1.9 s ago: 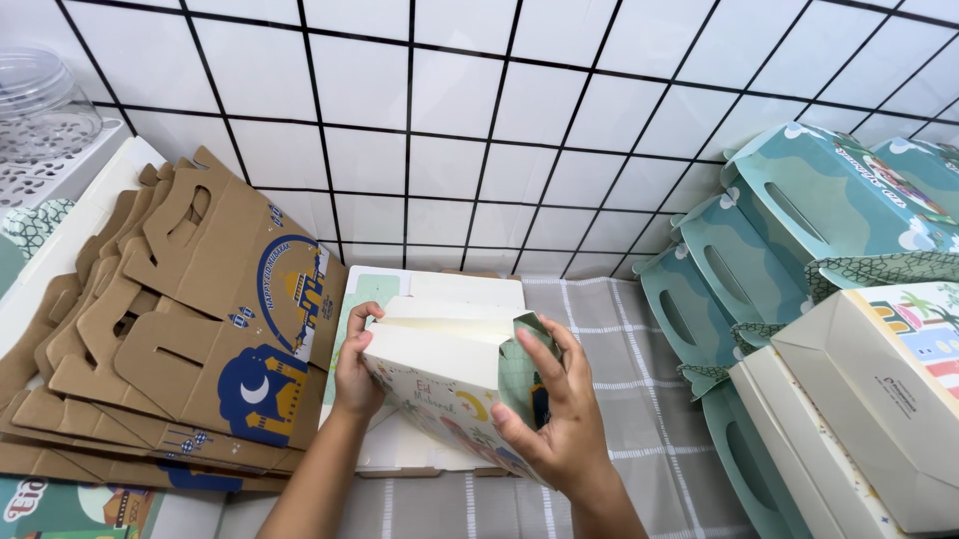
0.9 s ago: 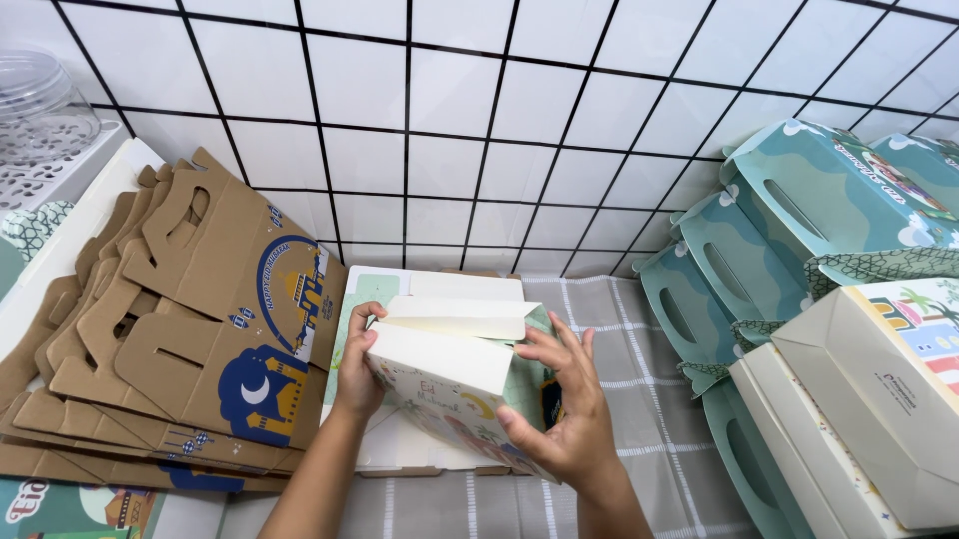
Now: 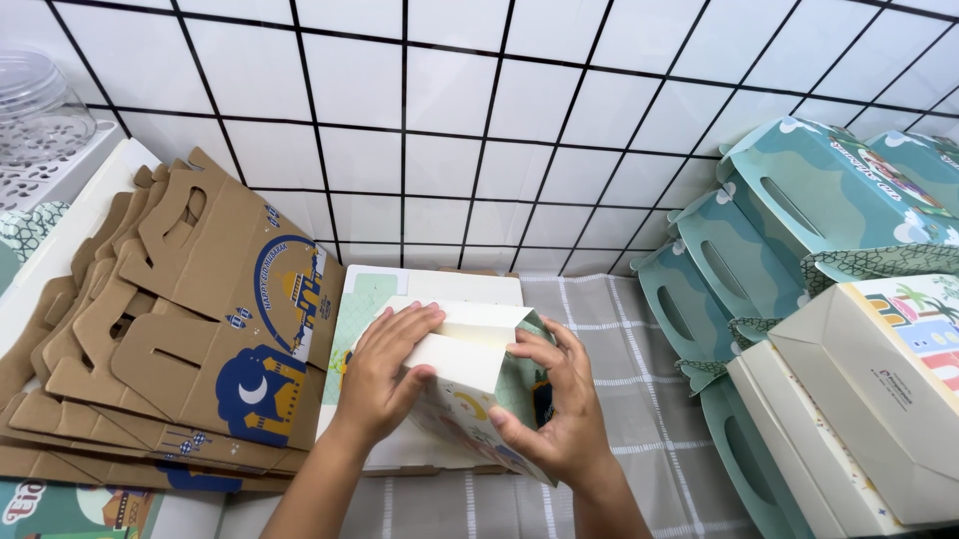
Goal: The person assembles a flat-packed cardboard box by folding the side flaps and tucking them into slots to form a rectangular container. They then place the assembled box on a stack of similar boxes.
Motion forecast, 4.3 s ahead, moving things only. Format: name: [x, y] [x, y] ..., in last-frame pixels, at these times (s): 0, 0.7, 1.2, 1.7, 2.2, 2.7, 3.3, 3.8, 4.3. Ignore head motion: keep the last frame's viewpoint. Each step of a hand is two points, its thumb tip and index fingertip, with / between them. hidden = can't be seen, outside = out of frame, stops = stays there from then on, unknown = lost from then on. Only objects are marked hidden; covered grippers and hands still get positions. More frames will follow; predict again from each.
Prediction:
white Eid Mubarak cardboard box: [468, 383] [469, 384] [469, 385] [474, 386] [477, 365] [497, 363] [519, 353] [638, 301] [626, 292]
left hand: [429, 370]/[442, 316] [426, 362]/[440, 322] [431, 365]/[444, 329] [453, 375]/[457, 326] [445, 366]/[426, 299] [469, 377]/[459, 328] [455, 358]/[421, 297] [458, 380]/[439, 331] [458, 380]/[442, 341]
right hand: [496, 412]/[513, 352] [489, 410]/[507, 339] [496, 408]/[511, 349] [509, 402]/[532, 355] [538, 390]/[554, 347] [523, 399]/[539, 336] [567, 393]/[563, 329] [650, 321]/[684, 299] [634, 299]/[667, 289]

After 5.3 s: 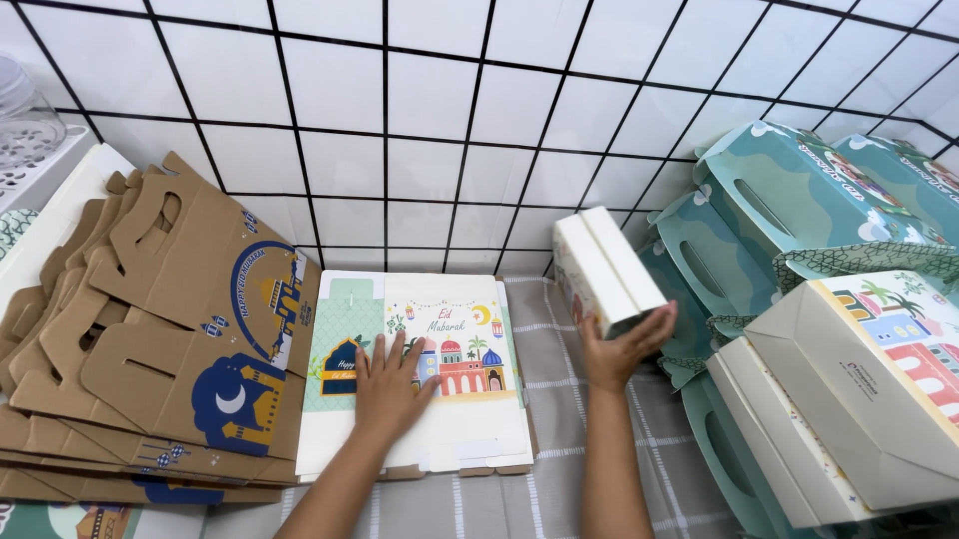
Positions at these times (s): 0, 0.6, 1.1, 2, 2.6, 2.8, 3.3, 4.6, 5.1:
white Eid Mubarak cardboard box: [607, 274] [561, 287] [594, 276] [615, 284] [616, 286] stops
left hand: [438, 377]/[421, 344] [438, 378]/[421, 345] [438, 378]/[420, 344] [437, 379]/[420, 346] [433, 380]/[422, 354] [416, 372]/[418, 371] [363, 381]/[357, 371] [383, 391]/[368, 366] [385, 392]/[358, 359]
right hand: [597, 313]/[668, 302] [519, 341]/[552, 322] [571, 328]/[654, 311] [587, 323]/[656, 315] [583, 330]/[651, 323] [584, 330]/[651, 324] [593, 335]/[654, 325] [504, 367]/[519, 344] [500, 376]/[516, 344]

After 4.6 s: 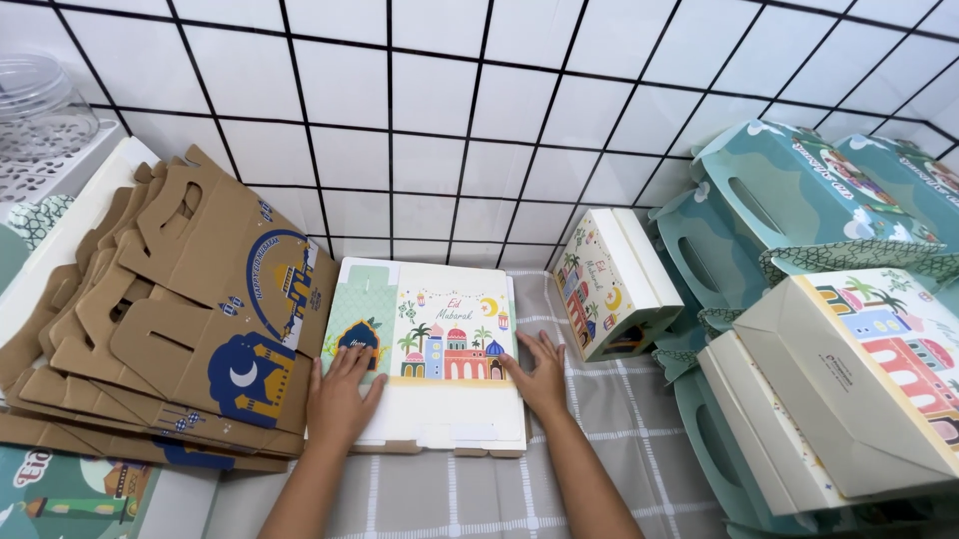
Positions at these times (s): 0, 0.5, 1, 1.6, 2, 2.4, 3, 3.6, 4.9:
white Eid Mubarak cardboard box: [424, 352] [424, 352] [427, 344] [448, 334] [443, 328] [435, 327] [424, 330] [418, 339] [454, 326]
left hand: [383, 374]/[371, 351] [386, 376]/[361, 344] [352, 362]/[342, 333] [344, 359]/[352, 334] [342, 357]/[362, 338] [356, 370]/[357, 336] [345, 374]/[336, 322] [357, 380]/[368, 345] [375, 397]/[370, 334]
right hand: [500, 356]/[515, 334] [496, 364]/[513, 334] [504, 359]/[517, 334] [544, 356]/[531, 320] [526, 384]/[522, 324] [501, 404]/[517, 329] [493, 389]/[493, 341] [468, 395]/[467, 352] [534, 356]/[528, 329]

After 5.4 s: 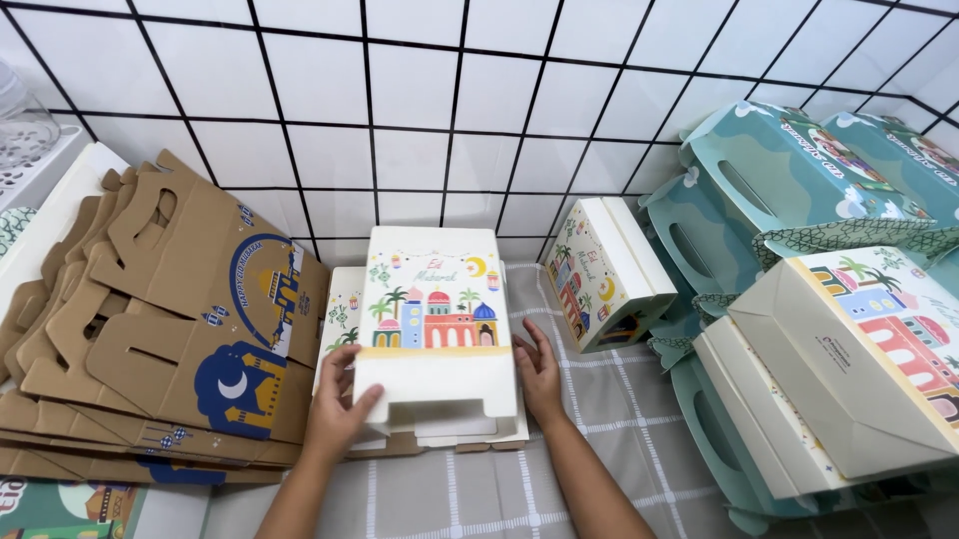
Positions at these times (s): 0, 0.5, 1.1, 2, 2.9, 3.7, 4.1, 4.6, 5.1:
white Eid Mubarak cardboard box: [436, 326] [429, 327] [437, 323] [455, 324] [447, 323] [445, 324] [448, 321] [450, 321] [455, 308]
left hand: [380, 389]/[359, 351] [366, 384]/[349, 343] [391, 417]/[360, 336] [367, 402]/[387, 361] [384, 385]/[363, 358] [380, 387]/[355, 334] [388, 388]/[371, 351] [400, 363]/[371, 329] [364, 304]/[373, 289]
right hand: [519, 349]/[528, 321] [512, 354]/[517, 327] [519, 350]/[519, 327] [528, 346]/[528, 323] [498, 397]/[522, 315] [514, 421]/[522, 322] [506, 382]/[523, 318] [499, 370]/[523, 306] [512, 321]/[537, 263]

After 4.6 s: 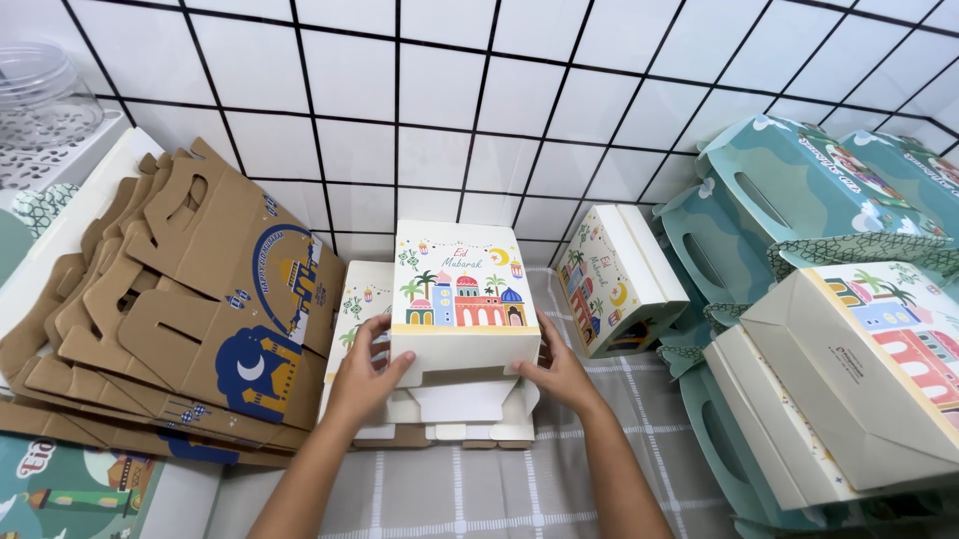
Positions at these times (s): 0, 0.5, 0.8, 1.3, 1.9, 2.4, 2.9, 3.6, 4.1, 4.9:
white Eid Mubarak cardboard box: [463, 317] [470, 303] [466, 300] [458, 299] [463, 295] [465, 293] [465, 296] [456, 299] [479, 305] [485, 317]
left hand: [414, 356]/[386, 322] [385, 293]/[391, 281] [433, 333]/[401, 280] [412, 334]/[409, 314] [395, 324]/[406, 281] [409, 321]/[390, 280] [420, 325]/[425, 309] [416, 330]/[411, 316] [441, 345]/[431, 322] [452, 346]/[386, 280]
right hand: [510, 368]/[535, 307] [526, 319]/[552, 265] [521, 321]/[539, 290] [542, 312]/[509, 316] [493, 366]/[514, 294] [494, 365]/[518, 288] [488, 365]/[517, 290] [532, 324]/[553, 275] [514, 322]/[569, 282] [512, 329]/[559, 270]

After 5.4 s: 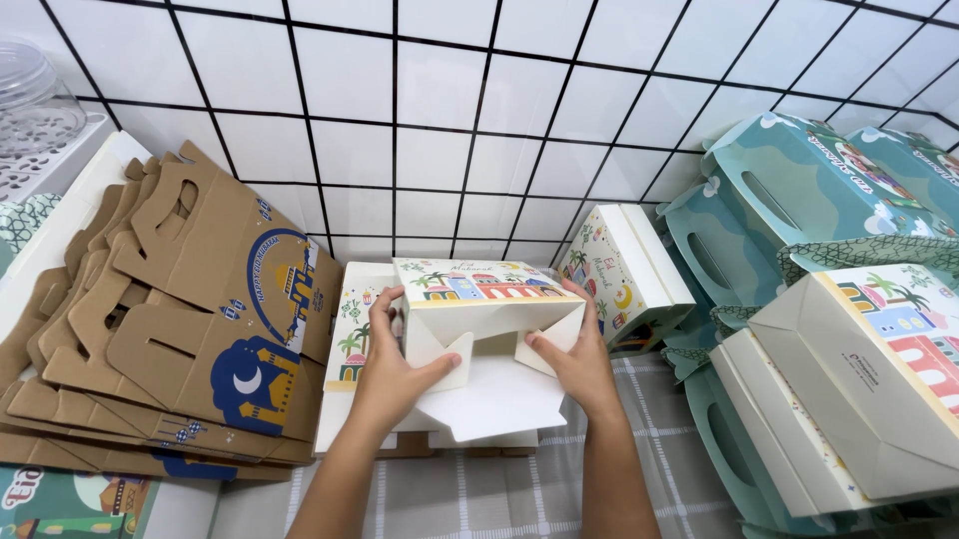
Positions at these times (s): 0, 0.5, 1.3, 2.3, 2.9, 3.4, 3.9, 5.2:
white Eid Mubarak cardboard box: [487, 329] [475, 334] [476, 329] [466, 311] [464, 309] [475, 313] [479, 313] [479, 324]
left hand: [458, 368]/[396, 293] [431, 352]/[391, 280] [464, 367]/[361, 270] [409, 317]/[416, 317] [448, 334]/[433, 322] [454, 342]/[377, 271] [441, 329]/[381, 270] [443, 337]/[378, 270]
right hand: [524, 338]/[567, 279] [513, 340]/[558, 276] [501, 346]/[574, 269] [545, 384]/[525, 337] [531, 341]/[513, 326] [526, 331]/[583, 277] [518, 329]/[578, 278] [511, 335]/[572, 269]

